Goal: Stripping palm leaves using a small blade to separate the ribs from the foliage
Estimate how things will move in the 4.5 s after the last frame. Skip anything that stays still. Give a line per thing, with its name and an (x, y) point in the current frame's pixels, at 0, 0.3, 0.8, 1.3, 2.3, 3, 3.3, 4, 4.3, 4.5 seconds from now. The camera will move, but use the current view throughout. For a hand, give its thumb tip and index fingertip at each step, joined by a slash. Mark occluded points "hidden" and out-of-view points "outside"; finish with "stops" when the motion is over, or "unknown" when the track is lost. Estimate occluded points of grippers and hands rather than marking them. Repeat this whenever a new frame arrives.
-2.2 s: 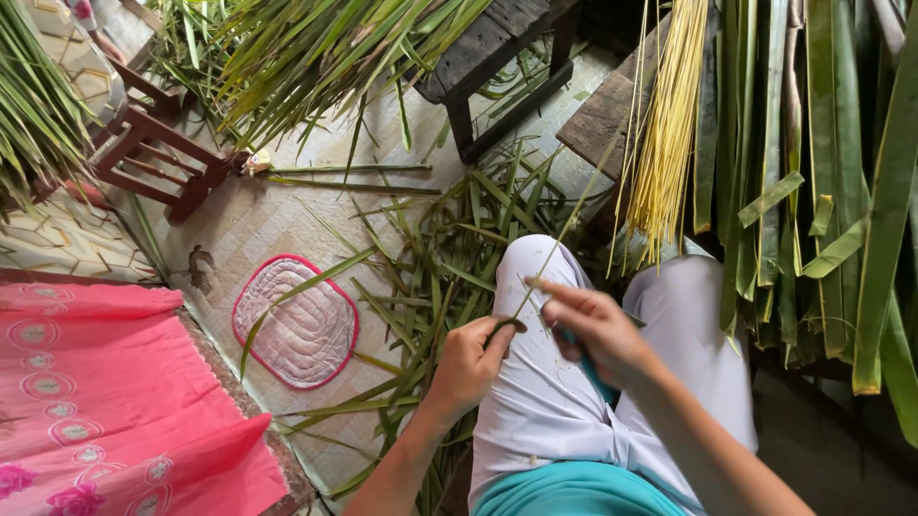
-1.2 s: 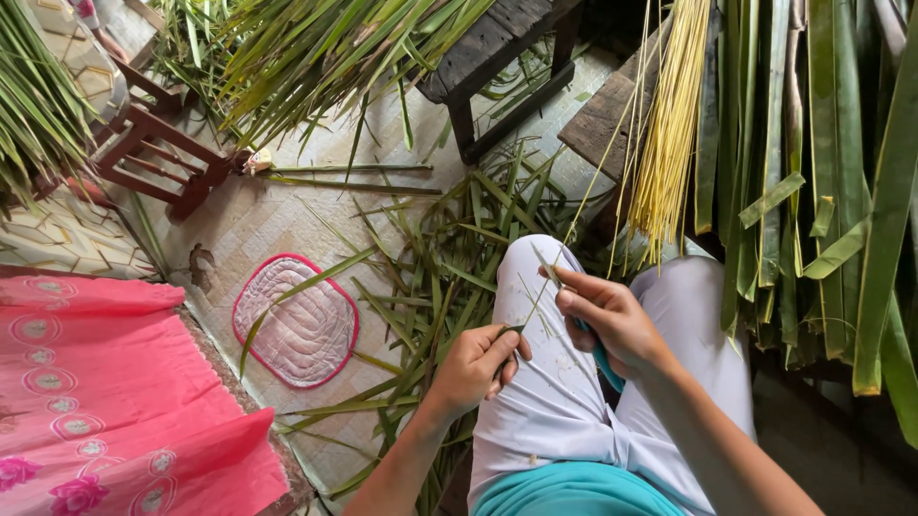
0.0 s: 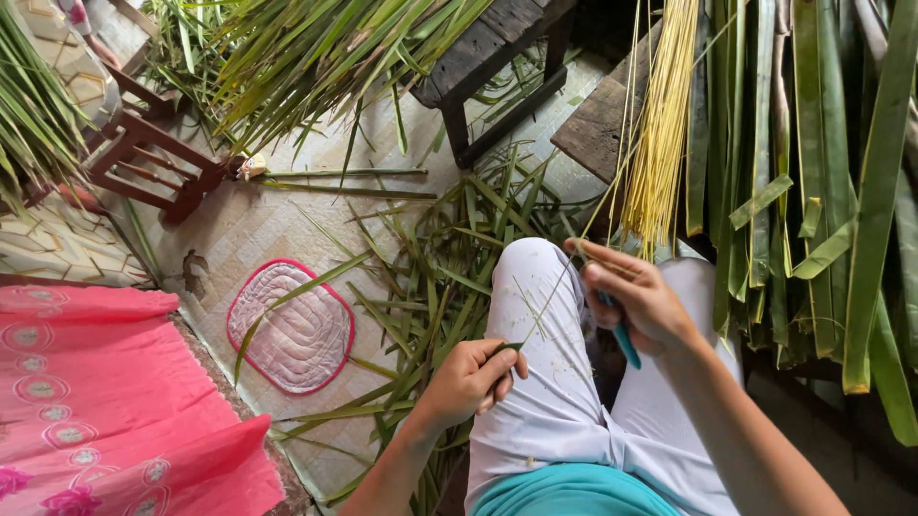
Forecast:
small knife with teal handle: (604, 295) (570, 339) (576, 328) (616, 283) (576, 310) (574, 328) (583, 328) (573, 304) (604, 276) (599, 268)
thin palm leaf rib with green leaf remnant: (600, 215) (573, 216) (588, 215) (604, 214) (463, 259) (481, 329) (497, 322) (540, 312) (555, 318) (545, 325)
left hand: (512, 356)/(521, 377) (505, 347)/(520, 359) (496, 348)/(500, 330) (495, 358)/(506, 357) (508, 286)/(520, 287) (544, 324)/(552, 312) (544, 306)/(543, 272) (554, 312)/(562, 313) (552, 329)/(560, 331) (539, 342)/(549, 341)
right hand: (592, 270)/(572, 243) (549, 316)/(529, 282) (557, 302)/(538, 274) (605, 251)/(585, 223) (569, 295)/(565, 258) (568, 312)/(561, 290) (575, 310)/(564, 291) (571, 312)/(570, 290) (595, 286)/(620, 236) (590, 279)/(596, 225)

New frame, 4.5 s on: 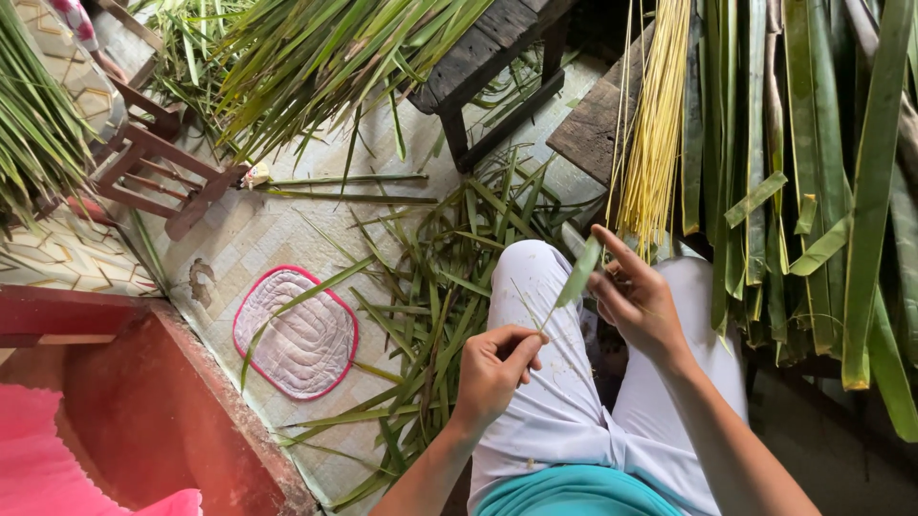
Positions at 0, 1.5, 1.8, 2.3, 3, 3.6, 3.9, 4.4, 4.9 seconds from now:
small knife with teal handle: (597, 269) (570, 295) (575, 267) (569, 268) (555, 332) (570, 326) (608, 279) (558, 339) (561, 331)
thin palm leaf rib with green leaf remnant: (544, 327) (521, 302) (523, 317) (520, 322) (522, 294) (524, 306) (518, 312) (529, 299) (527, 303)
left hand: (537, 344)/(548, 343) (520, 309)/(528, 306) (515, 333)/(524, 329) (508, 341)/(516, 336) (516, 315)/(523, 311) (513, 330)/(522, 323) (507, 334)/(513, 330) (524, 318)/(531, 317) (523, 321)/(530, 324)
right hand: (588, 281)/(594, 227) (542, 294)/(547, 247) (569, 271)/(580, 209) (565, 277)/(560, 230) (536, 317)/(531, 288) (549, 306)/(540, 278) (597, 248)/(593, 220) (540, 317)/(533, 287) (548, 312)/(540, 285)

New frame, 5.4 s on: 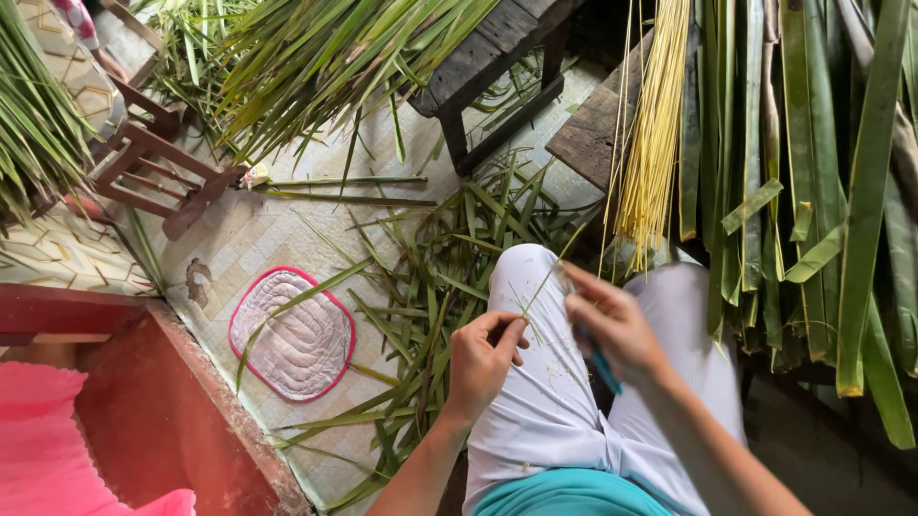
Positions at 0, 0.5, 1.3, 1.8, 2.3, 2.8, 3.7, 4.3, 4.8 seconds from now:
small knife with teal handle: (585, 330) (597, 314) (562, 344) (566, 345) (554, 356) (557, 351) (563, 350) (575, 350) (583, 341)
thin palm leaf rib with green leaf remnant: (528, 307) (538, 324) (528, 314) (527, 318) (524, 314) (524, 315) (526, 323) (531, 327) (531, 333)
left hand: (523, 324)/(529, 327) (529, 343)/(535, 350) (525, 334)/(529, 340) (524, 340)/(526, 343) (521, 336)/(526, 336) (520, 337)/(525, 344) (524, 344)/(526, 350) (525, 352)/(529, 352) (522, 358)/(527, 362)
right hand: (568, 300)/(564, 264) (589, 283)/(580, 255) (550, 330)/(535, 296) (551, 330)/(538, 296) (542, 339)/(525, 311) (547, 333)/(527, 304) (549, 333)/(530, 300) (561, 330)/(539, 301) (567, 315)/(548, 285)

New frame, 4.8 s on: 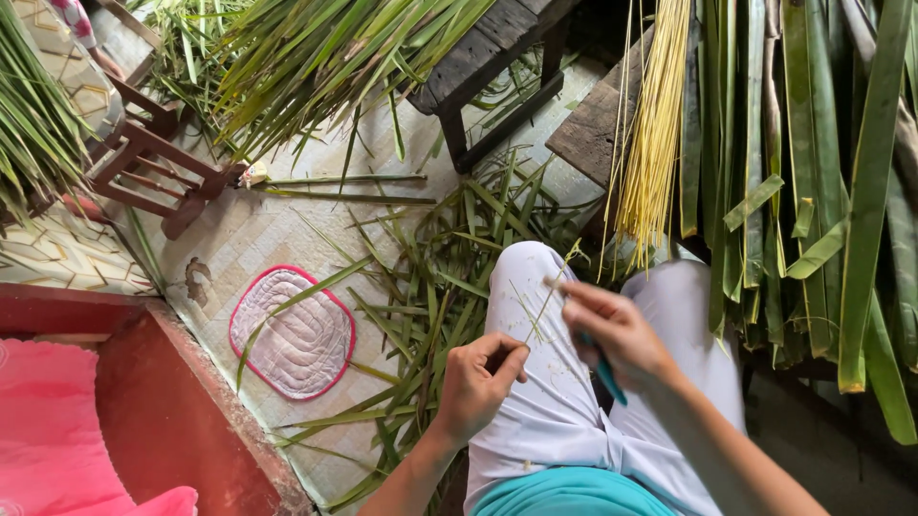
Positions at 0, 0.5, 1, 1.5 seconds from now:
small knife with teal handle: (585, 338) (562, 338) (582, 316) (617, 292)
thin palm leaf rib with green leaf remnant: (532, 331) (541, 309) (539, 320) (537, 339)
left hand: (524, 356)/(529, 360) (536, 325)/(542, 330) (535, 336)/(544, 338) (529, 359)/(540, 362)
right hand: (568, 312)/(549, 283) (548, 331)/(542, 288) (562, 321)/(566, 257) (606, 278)/(604, 233)

